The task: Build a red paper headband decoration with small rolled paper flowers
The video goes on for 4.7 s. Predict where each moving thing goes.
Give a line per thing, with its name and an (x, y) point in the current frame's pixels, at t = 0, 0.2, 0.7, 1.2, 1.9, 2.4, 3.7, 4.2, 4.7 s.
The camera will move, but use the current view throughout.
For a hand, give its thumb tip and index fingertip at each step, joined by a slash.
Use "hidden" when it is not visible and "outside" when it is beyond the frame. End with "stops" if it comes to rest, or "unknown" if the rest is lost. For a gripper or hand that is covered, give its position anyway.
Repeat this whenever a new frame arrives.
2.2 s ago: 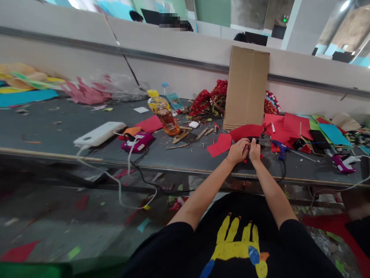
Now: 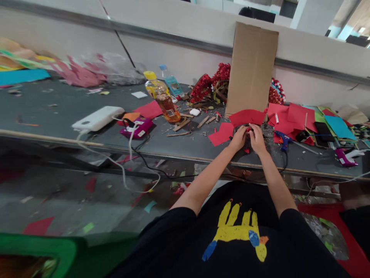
small rolled red paper piece: (247, 127) (247, 128) (249, 134) (249, 135) (249, 134) (249, 134) (249, 141) (250, 137) (250, 137)
left hand: (247, 131)/(251, 128) (249, 132)/(250, 135) (252, 134)/(249, 141) (253, 134)/(251, 139) (252, 133)/(249, 138) (251, 133)/(247, 142) (252, 142)/(253, 142) (251, 138)/(249, 140) (251, 140)/(249, 141)
right hand: (251, 131)/(247, 124) (249, 136)/(246, 127) (253, 136)/(247, 132) (253, 137)/(247, 133) (249, 137)/(247, 130) (252, 137)/(247, 132) (259, 150)/(257, 147) (252, 137)/(249, 137) (253, 137)/(251, 137)

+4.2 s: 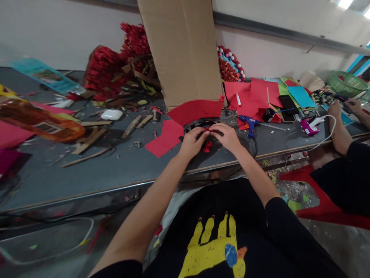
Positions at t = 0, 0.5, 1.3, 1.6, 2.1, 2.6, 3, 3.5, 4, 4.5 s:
small rolled red paper piece: (208, 131) (208, 130) (215, 133) (211, 128) (216, 132) (215, 134) (214, 134) (213, 133) (207, 132) (212, 129)
left hand: (209, 132)/(209, 134) (211, 134)/(209, 135) (214, 136)/(216, 137) (209, 130)/(213, 131) (211, 134)/(215, 136) (211, 138)/(217, 132) (211, 137)/(216, 130) (213, 138)/(213, 125) (205, 129)/(209, 130) (209, 133)/(214, 128)
right hand: (210, 131)/(207, 130) (212, 130)/(209, 130) (214, 128)/(213, 129) (213, 129)/(208, 124) (220, 134)/(214, 136) (217, 136)/(218, 142) (212, 135)/(218, 141) (208, 132)/(215, 141) (205, 129)/(208, 140) (207, 128)/(209, 136)

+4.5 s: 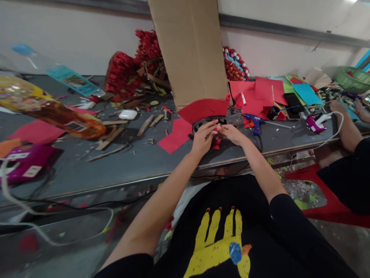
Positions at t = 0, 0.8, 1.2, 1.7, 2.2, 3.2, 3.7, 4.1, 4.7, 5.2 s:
thin blue rolling stick: hidden hidden hidden (292, 107) (293, 101) (297, 97) (298, 99) (298, 99) (297, 100) (295, 104)
right hand: (214, 126)/(215, 134) (214, 128)/(219, 135) (215, 126)/(218, 137) (299, 104)/(303, 103) (297, 94)/(296, 96) (307, 92)/(305, 92) (309, 95)/(306, 94) (311, 94)/(310, 92) (310, 95)/(309, 95) (304, 99)/(302, 99)

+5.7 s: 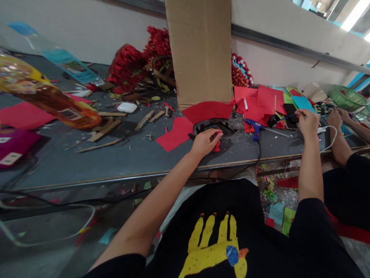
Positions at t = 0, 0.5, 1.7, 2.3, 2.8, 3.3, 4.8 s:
thin blue rolling stick: (290, 115) (291, 113) (298, 109) (298, 112) (297, 112) (296, 112) (300, 109)
right hand: (298, 113)/(294, 113) (299, 107)/(296, 109) (311, 106)/(309, 105) (312, 108)/(310, 108) (311, 106)/(307, 108) (310, 106)/(305, 108) (316, 106)/(311, 106)

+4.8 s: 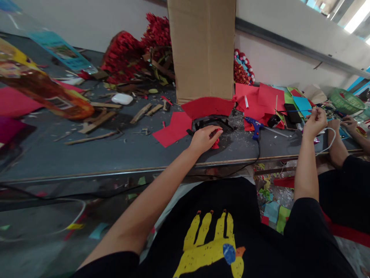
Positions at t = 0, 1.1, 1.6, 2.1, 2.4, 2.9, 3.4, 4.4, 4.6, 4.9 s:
thin blue rolling stick: (301, 110) (293, 116) (294, 115) (293, 120) (291, 119) (293, 124) (291, 121) (293, 128) (293, 122) (291, 118)
right hand: (317, 108)/(312, 108) (307, 117)/(303, 117) (306, 117)/(303, 116) (307, 124)/(303, 123) (300, 123)/(299, 121) (304, 126)/(301, 125) (299, 126)/(296, 125) (304, 129)/(299, 129) (305, 127)/(302, 126) (301, 124)/(300, 121)

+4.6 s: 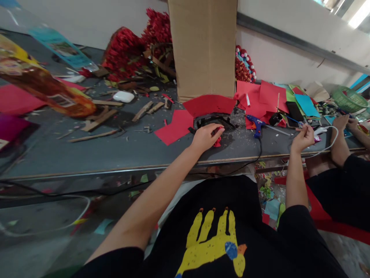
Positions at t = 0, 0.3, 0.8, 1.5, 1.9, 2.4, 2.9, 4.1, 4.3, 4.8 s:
thin blue rolling stick: (295, 120) (293, 116) (293, 117) (290, 118) (289, 121) (289, 125) (289, 128) (295, 121) (293, 117) (291, 114)
right hand: (307, 126)/(304, 124) (304, 123)/(302, 120) (303, 124)/(303, 121) (298, 124)/(296, 122) (296, 126)/(292, 125) (295, 130)/(292, 128) (296, 133)/(291, 131) (304, 121)/(301, 120) (301, 112)/(299, 112) (298, 109)/(296, 110)

